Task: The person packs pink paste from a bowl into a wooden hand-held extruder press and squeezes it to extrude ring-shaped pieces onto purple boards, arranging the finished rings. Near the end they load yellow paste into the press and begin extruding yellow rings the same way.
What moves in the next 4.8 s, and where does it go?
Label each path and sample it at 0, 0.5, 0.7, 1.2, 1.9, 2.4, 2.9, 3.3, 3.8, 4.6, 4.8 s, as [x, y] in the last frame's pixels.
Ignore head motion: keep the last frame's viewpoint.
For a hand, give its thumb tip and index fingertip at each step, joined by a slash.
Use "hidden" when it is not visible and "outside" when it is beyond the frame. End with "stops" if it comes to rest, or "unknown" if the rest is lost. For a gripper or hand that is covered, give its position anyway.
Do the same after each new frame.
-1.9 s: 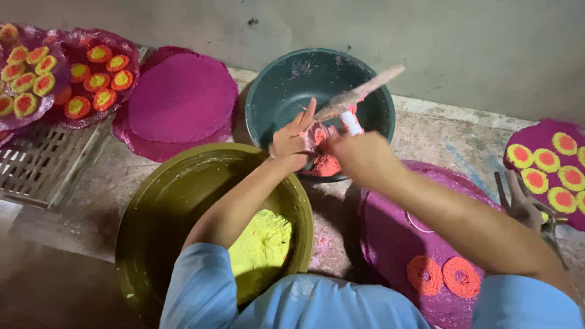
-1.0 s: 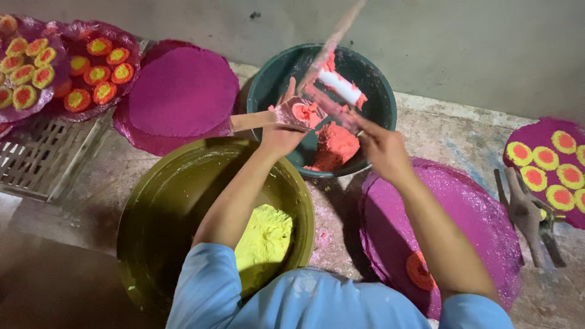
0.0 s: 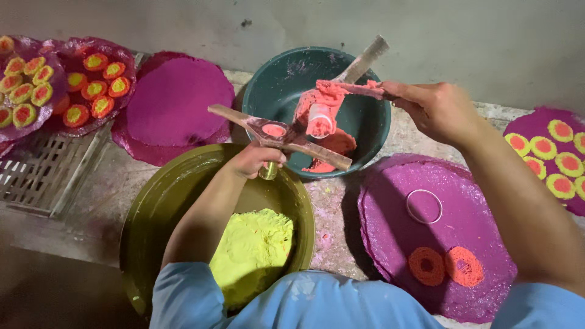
wooden extruder press with brass barrel and pink paste: [291, 128] [294, 104] [302, 103] [299, 114] [306, 108] [276, 106] [272, 94] [288, 96] [285, 102] [267, 102] [247, 97]
wooden spatula smeared with pink paste: [356, 90] [347, 97] [338, 122] [350, 118] [349, 129] [328, 124] [327, 128] [315, 115] [305, 143] [317, 151] [331, 137]
left hand: [282, 159]/[290, 151] [298, 130]/[302, 124] [311, 124]/[315, 122] [302, 146]/[307, 135] [316, 130]/[310, 99] [301, 126]/[294, 108] [286, 112]/[281, 101] [306, 112]/[295, 92] [294, 112]/[267, 80] [271, 108]/[241, 84] [265, 124]/[265, 119]
right hand: [396, 103]/[385, 88] [367, 122]/[363, 101] [346, 131]/[341, 118] [368, 145]/[356, 131] [376, 144]/[367, 128] [369, 148]/[359, 129] [357, 163]/[347, 139] [346, 153]/[333, 124] [337, 172]/[330, 155] [356, 179]/[334, 157] [342, 143]/[337, 121]

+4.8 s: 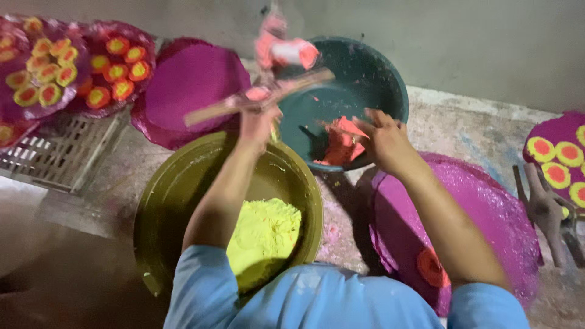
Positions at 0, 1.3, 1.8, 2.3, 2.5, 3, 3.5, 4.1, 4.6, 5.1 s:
wooden extruder press with brass barrel and pink paste: [262, 87] [508, 260] outside [573, 296] [469, 268] [443, 231] [443, 229] [426, 226] [512, 217] [580, 266]
wooden spatula smeared with pink paste: [346, 131] [346, 147] stops
white ring mold: [438, 208] [438, 208] [401, 210] [403, 237] [406, 240] stops
left hand: [279, 115]/[279, 110] [454, 252]/[452, 225] [389, 206]/[383, 202] [390, 229]/[383, 216] [398, 208]/[425, 197] [366, 170]/[386, 175] [369, 175]/[383, 180] [357, 171]/[375, 179] [397, 257]/[405, 206] [396, 261]/[411, 216]
right hand: [356, 138]/[353, 115] outside/[511, 283] outside outside/[537, 314] [527, 314]/[468, 301] [486, 249]/[481, 271] [470, 244]/[476, 275] [454, 242]/[461, 271] [558, 250]/[505, 238] outside/[547, 288]

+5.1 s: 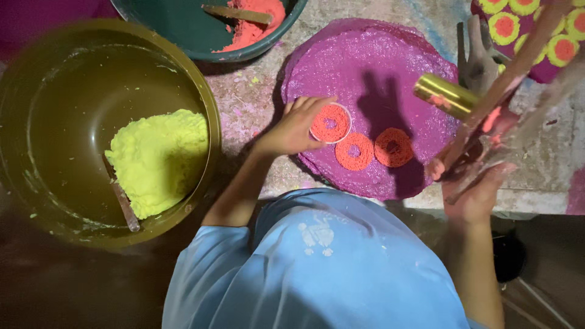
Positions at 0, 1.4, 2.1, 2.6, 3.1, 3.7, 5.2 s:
wooden extruder press with brass barrel and pink paste: [494, 117] [458, 132] [455, 120] [457, 129] [462, 132] [437, 117] [340, 96]
white ring mold: [330, 122] [331, 115] [331, 115] [331, 115] [331, 115] [332, 114] [353, 68]
left hand: [323, 148]/[335, 96] [320, 134]/[305, 109] [313, 135]/[282, 101] [320, 159]/[316, 135] [324, 147]/[322, 134] [333, 125]/[323, 88] [257, 36]/[279, 54]
right hand: [518, 170]/[460, 147] [473, 178]/[431, 160] [471, 172]/[430, 156] [467, 178]/[433, 160] [470, 183]/[430, 163] [450, 160]/[411, 156] [368, 103]/[375, 123]

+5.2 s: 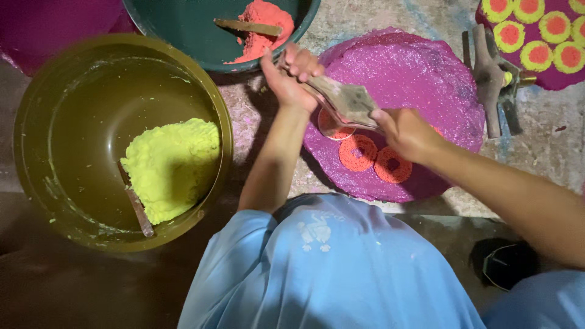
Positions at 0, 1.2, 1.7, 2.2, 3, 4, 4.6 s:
wooden extruder press with brass barrel and pink paste: [347, 104] [422, 154] [436, 285] [263, 144] [167, 11] [171, 6] outside
wooden spatula smeared with pink paste: [249, 27] [249, 27] [249, 27] [249, 27] [243, 9] [250, 26] outside
left hand: [266, 47]/[288, 64] [404, 196]/[452, 149] [430, 282]/[430, 264] [231, 161]/[243, 160] [194, 29]/[178, 12] [201, 2]/outside [194, 1]/outside
right hand: [375, 111]/[382, 130] [434, 201]/[465, 196] [506, 309]/[492, 269] [389, 113]/[385, 101] [256, 25]/[252, 4] [264, 59]/[262, 53] outside/[266, 9]

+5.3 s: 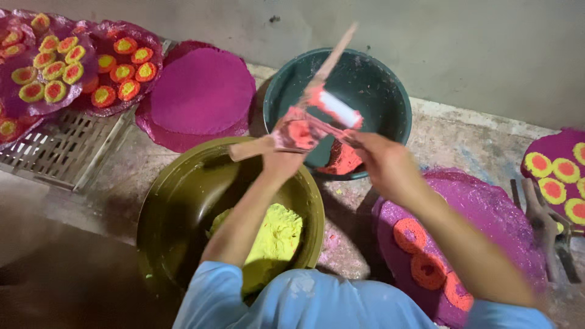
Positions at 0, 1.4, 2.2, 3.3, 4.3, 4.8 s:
wooden extruder press with brass barrel and pink paste: [302, 121] [305, 109] [326, 157] [242, 107] [399, 267] [535, 290]
wooden spatula smeared with pink paste: [327, 128] [345, 118] [396, 140] [346, 131] [350, 165] [350, 165]
round purple board: [457, 249] [457, 249] [457, 249] [457, 249] [457, 249] [445, 242]
left hand: [313, 139]/[298, 111] [310, 137]/[313, 132] [326, 176]/[336, 146] [258, 127]/[258, 117] [386, 281]/[407, 259] [401, 194]/[392, 177]
right hand: [355, 150]/[348, 133] [365, 140]/[360, 122] [432, 145]/[423, 135] [380, 148]/[375, 139] [419, 302]/[439, 276] outside/[523, 292]

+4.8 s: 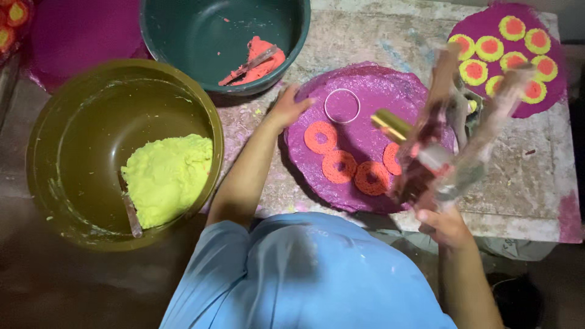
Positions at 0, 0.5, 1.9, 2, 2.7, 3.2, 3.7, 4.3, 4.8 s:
wooden extruder press with brass barrel and pink paste: [434, 157] [448, 168] [337, 136] [339, 140] [335, 138] [416, 127] [475, 162] [428, 176] [375, 138]
white ring mold: [342, 106] [342, 106] [342, 106] [342, 106] [342, 106] [342, 106] [340, 144] [363, 154] [363, 154]
left hand: [317, 96]/[309, 81] [304, 165]/[278, 147] [271, 84]/[284, 85] [275, 87]/[286, 89] [274, 79]/[285, 85] [335, 140]/[340, 109] [331, 166]/[342, 115] [372, 120]/[391, 105] [309, 79]/[327, 95]
right hand: [420, 216]/[428, 164] [431, 224]/[424, 184] [368, 155]/[372, 192] [367, 157]/[374, 197] [358, 154]/[364, 183] [449, 150]/[429, 166] [504, 208]/[452, 193] [456, 208]/[426, 226] [400, 151]/[407, 186]

